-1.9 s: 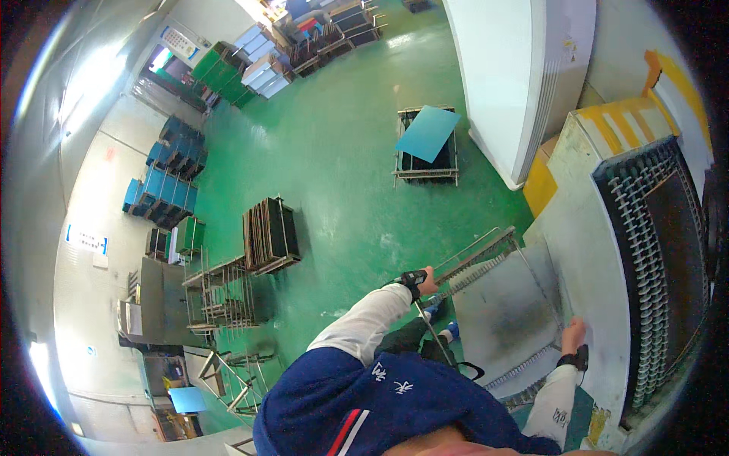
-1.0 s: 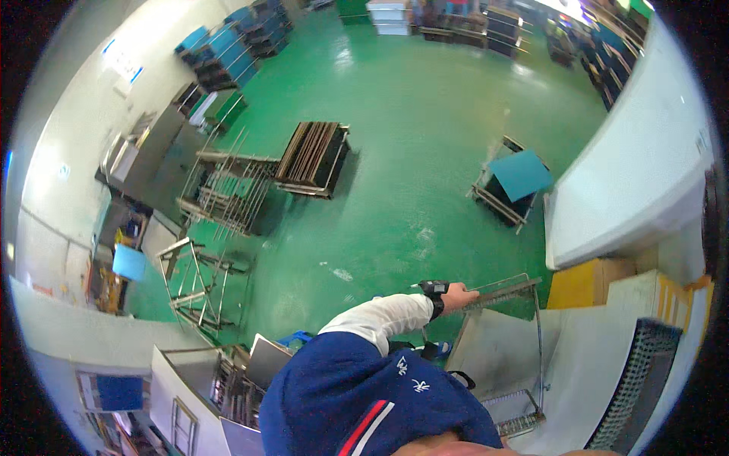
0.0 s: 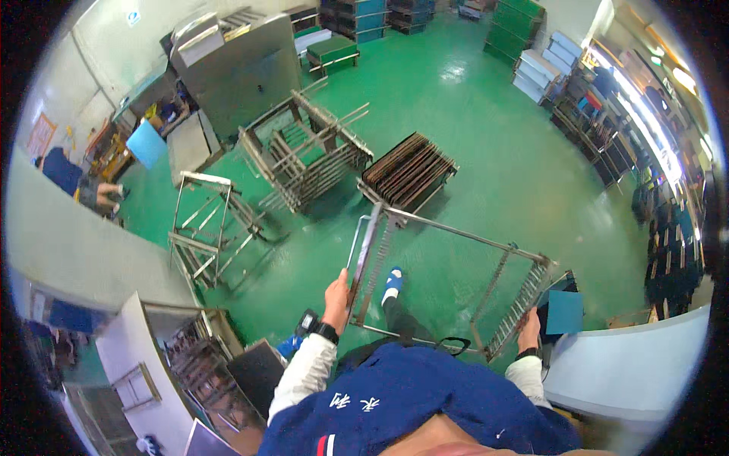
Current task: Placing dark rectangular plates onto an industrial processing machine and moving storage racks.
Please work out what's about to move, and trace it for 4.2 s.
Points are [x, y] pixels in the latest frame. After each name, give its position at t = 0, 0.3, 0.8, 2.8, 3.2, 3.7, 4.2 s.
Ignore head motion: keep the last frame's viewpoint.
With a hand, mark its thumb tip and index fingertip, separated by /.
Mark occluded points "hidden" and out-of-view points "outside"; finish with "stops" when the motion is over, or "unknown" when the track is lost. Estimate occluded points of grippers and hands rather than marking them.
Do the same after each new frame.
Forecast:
empty metal slotted rack: [444, 282] [400, 212] [308, 138] [329, 184] stops
metal rack loaded with dark plates: [408, 176] [408, 176] [408, 176] [408, 176] [408, 176] [408, 176] [460, 233]
left hand: [346, 271]/[347, 288] [307, 225]/[310, 244] [250, 183]/[258, 195] [359, 274]/[351, 272] [384, 253]/[384, 262] [403, 258]/[405, 267] [404, 263]/[405, 277]
right hand: [537, 308]/[529, 312] [503, 223]/[498, 233] [382, 114]/[379, 123] [479, 257]/[482, 259] [508, 272]/[509, 278] [507, 239]/[509, 243] [496, 228]/[499, 233]

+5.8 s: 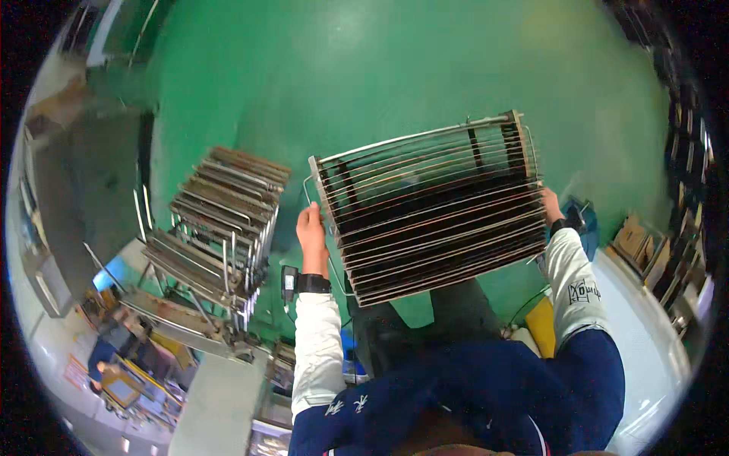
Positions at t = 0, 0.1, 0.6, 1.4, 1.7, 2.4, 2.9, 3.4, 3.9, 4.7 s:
metal rack loaded with dark plates: [427, 211] [438, 221] [448, 286] [403, 366] [337, 359] [336, 337] [377, 355] [399, 360] [407, 368] [417, 385]
left hand: [309, 205]/[316, 211] [328, 203]/[335, 209] [408, 295]/[405, 284] [471, 415]/[470, 399] [434, 429]/[435, 416] [423, 399]/[424, 387] [450, 391]/[447, 384] [462, 365]/[460, 359] [464, 367]/[464, 357] [397, 331]/[394, 318]
right hand: [534, 183]/[531, 186] [546, 217]/[539, 217] [504, 319]/[501, 311] [356, 406]/[359, 398] [286, 380]/[291, 371] [259, 361]/[264, 356] [324, 392]/[328, 387] [367, 404]/[364, 398] [379, 412]/[373, 405] [362, 427]/[373, 432]

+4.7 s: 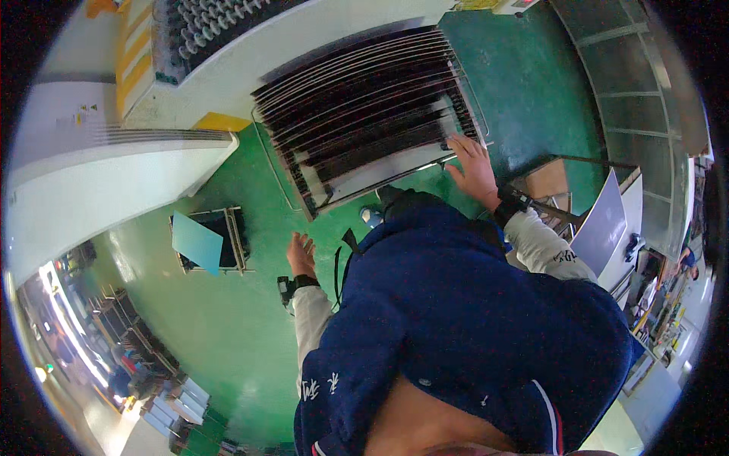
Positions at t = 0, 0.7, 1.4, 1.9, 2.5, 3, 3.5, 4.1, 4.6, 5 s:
metal rack loaded with dark plates: [367, 120] [378, 96] [375, 93] [372, 95] [373, 98] [374, 97] [376, 98] [374, 90] stops
left hand: [294, 233]/[298, 233] [318, 266]/[323, 263] [326, 266]/[329, 263] [328, 214]/[324, 212] [312, 163]/[297, 168] [317, 165]/[303, 167] [319, 171]/[306, 171] stops
right hand: [452, 166]/[454, 141] [459, 144]/[459, 132] [443, 147]/[454, 147] [444, 149]/[450, 151] [455, 150]/[455, 148] [459, 141]/[452, 126] [458, 139]/[450, 124] [458, 140]/[450, 129] [454, 136]/[444, 124] [448, 135]/[444, 128]

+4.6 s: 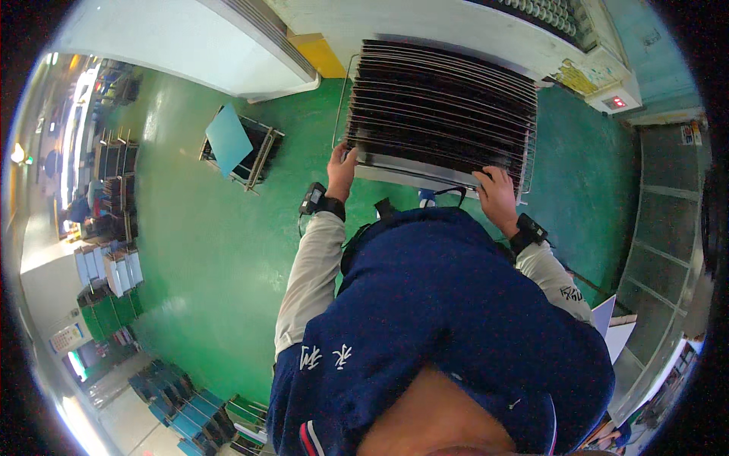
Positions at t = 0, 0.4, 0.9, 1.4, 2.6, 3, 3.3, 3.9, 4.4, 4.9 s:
dark rectangular plate: hidden [423, 158] [422, 156] [426, 128] outside outside outside outside outside outside
dark rectangular plate: hidden [425, 151] [425, 148] [433, 116] outside outside outside outside outside outside
left hand: [355, 150]/[346, 142] [353, 150]/[345, 145] [348, 164]/[342, 164] [363, 177]/[366, 181] [362, 38]/[369, 37] [388, 2]/outside [429, 2]/outside outside outside [418, 5]/outside
right hand: [481, 189]/[479, 173] [477, 185]/[478, 176] [469, 174]/[466, 171] [497, 132]/[496, 131] [544, 14]/[541, 7] [536, 14]/[543, 5] [515, 6]/outside outside stops

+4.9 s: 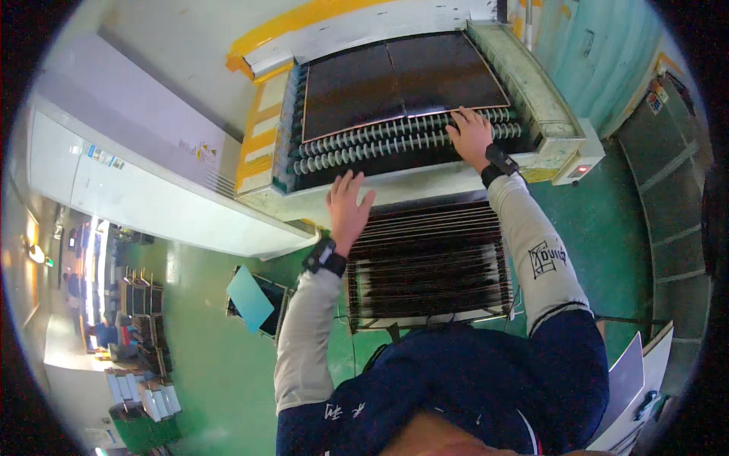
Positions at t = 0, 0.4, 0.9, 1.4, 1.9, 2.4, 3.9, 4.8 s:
dark rectangular plate: hidden hidden hidden hidden [417, 298] [418, 300] [369, 202] [373, 175]
dark rectangular plate: hidden hidden hidden hidden [417, 291] [418, 293] [381, 195] [417, 164]
left hand: [371, 195]/[359, 177] [348, 300]/[340, 292] [365, 324]/[349, 313] [367, 325]/[350, 314] [368, 331]/[349, 315] [367, 334]/[350, 317] [339, 280]/[352, 278] [343, 246]/[346, 247]
right hand: [450, 128]/[455, 112] [443, 139]/[446, 122] [435, 328]/[427, 316] [448, 326]/[438, 315] [449, 328]/[437, 312] [455, 316]/[452, 313] [435, 175]/[429, 177] [495, 228]/[493, 240]

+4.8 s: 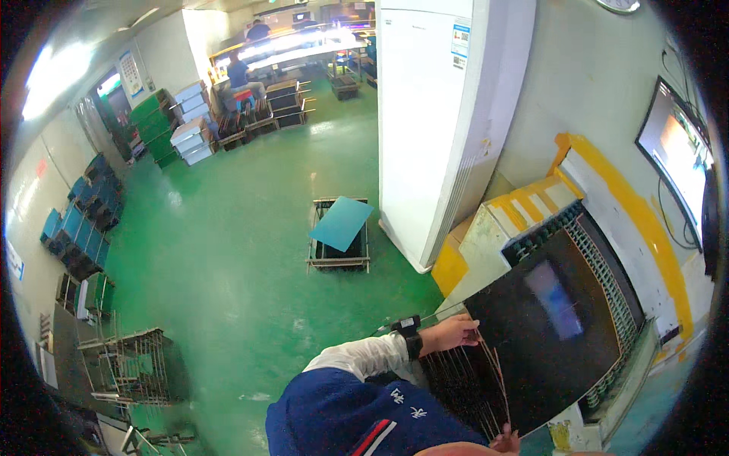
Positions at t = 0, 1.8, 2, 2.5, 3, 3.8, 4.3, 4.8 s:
dark rectangular plate: [538, 319] [570, 276] [570, 276] [573, 273] [581, 269] [590, 268] [571, 301] hidden
dark rectangular plate: [552, 348] [598, 350] [599, 348] [605, 342] [611, 337] [619, 331] [603, 337] [603, 337]
left hand: [476, 321]/[475, 324] [512, 281]/[513, 284] [511, 282]/[509, 287] [512, 292]/[510, 291] [537, 315]/[548, 295] [545, 308]/[555, 289] [427, 313]/[431, 301] [405, 342]/[404, 330]
right hand: [520, 428]/[511, 431] [571, 409]/[564, 410] [574, 408]/[566, 407] [577, 408]/[570, 405] [573, 371]/[588, 367] [586, 368]/[597, 367] [502, 393]/[512, 385] [429, 422]/[438, 410]

